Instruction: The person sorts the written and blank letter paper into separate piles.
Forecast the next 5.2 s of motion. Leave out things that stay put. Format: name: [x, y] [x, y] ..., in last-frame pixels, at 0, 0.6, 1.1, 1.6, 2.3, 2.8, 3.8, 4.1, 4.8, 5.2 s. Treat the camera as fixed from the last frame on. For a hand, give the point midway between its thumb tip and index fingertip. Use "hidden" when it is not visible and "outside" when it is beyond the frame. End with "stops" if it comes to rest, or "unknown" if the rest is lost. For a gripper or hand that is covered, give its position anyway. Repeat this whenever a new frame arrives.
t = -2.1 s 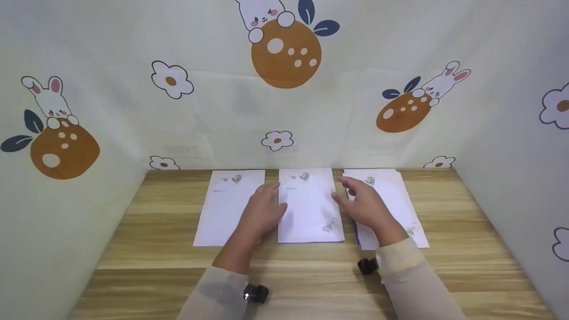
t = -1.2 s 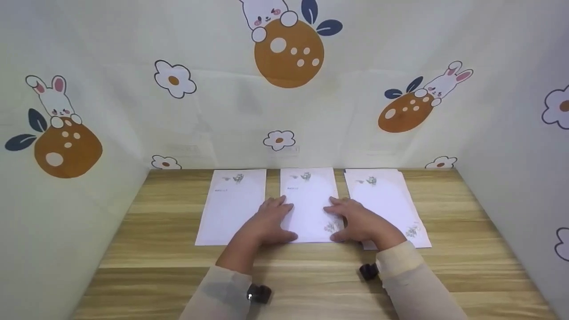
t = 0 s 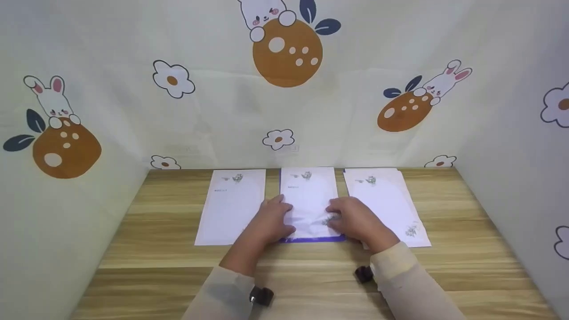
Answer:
white floral letter paper with writing: [310, 201] [310, 200] [279, 199] [239, 202] [233, 206] stops
left hand: [290, 219] [281, 205] [251, 204] [212, 205] [209, 207] [253, 198] [294, 207] [298, 219] stops
right hand: [325, 219] [327, 207] [297, 203] [259, 206] [255, 208] [283, 201] [327, 204] [321, 221] [323, 225] [324, 219]

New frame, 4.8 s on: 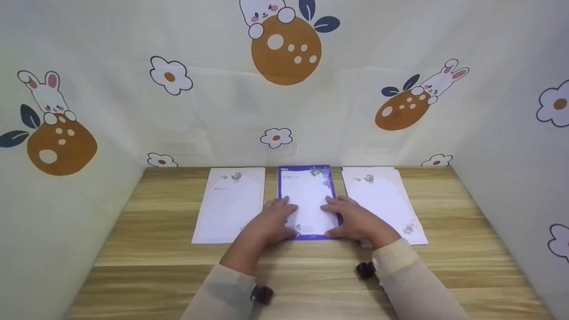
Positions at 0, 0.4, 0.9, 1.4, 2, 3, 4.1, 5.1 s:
purple-bordered letter paper: [308, 201] [307, 200] [307, 202] [308, 197] [282, 198] [235, 205] stops
left hand: [295, 220] [294, 218] [293, 213] [282, 202] [255, 200] [208, 204] [247, 196] [285, 207]
right hand: [320, 223] [321, 217] [324, 211] [327, 202] [300, 202] [257, 208] [293, 200] [329, 204]

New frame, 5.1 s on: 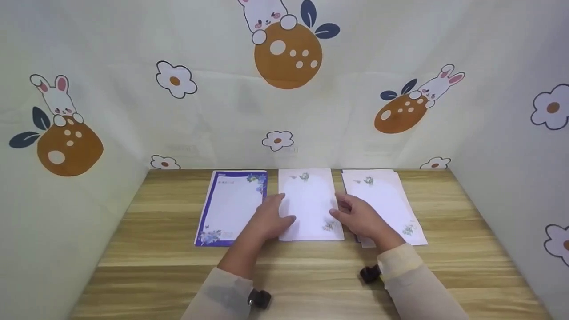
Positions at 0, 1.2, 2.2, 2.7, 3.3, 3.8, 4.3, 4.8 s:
blank white floral letter paper: [309, 204] [308, 202] [319, 199] [357, 196] [382, 205] stops
left hand: [286, 208] [290, 222] [292, 208] [331, 210] [356, 219] [356, 215] [315, 199] [282, 196]
right hand: [330, 205] [323, 222] [339, 206] [379, 204] [404, 211] [397, 207] [358, 198] [328, 191]

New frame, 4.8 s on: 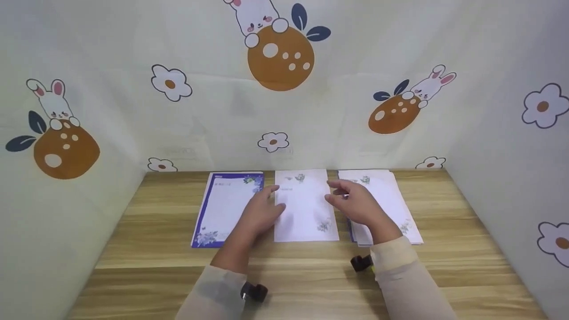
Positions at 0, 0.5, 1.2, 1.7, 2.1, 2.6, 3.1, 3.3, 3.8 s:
white floral letter paper with writing: [305, 204] [305, 204] [304, 204] [304, 202] [303, 203] [299, 202] [271, 200] [258, 202] [232, 207]
left hand: [278, 197] [280, 205] [288, 223] [287, 219] [284, 211] [276, 203] [244, 202] [231, 202] [207, 205]
right hand: [323, 192] [322, 206] [317, 224] [316, 221] [321, 209] [319, 206] [292, 203] [279, 205] [254, 212]

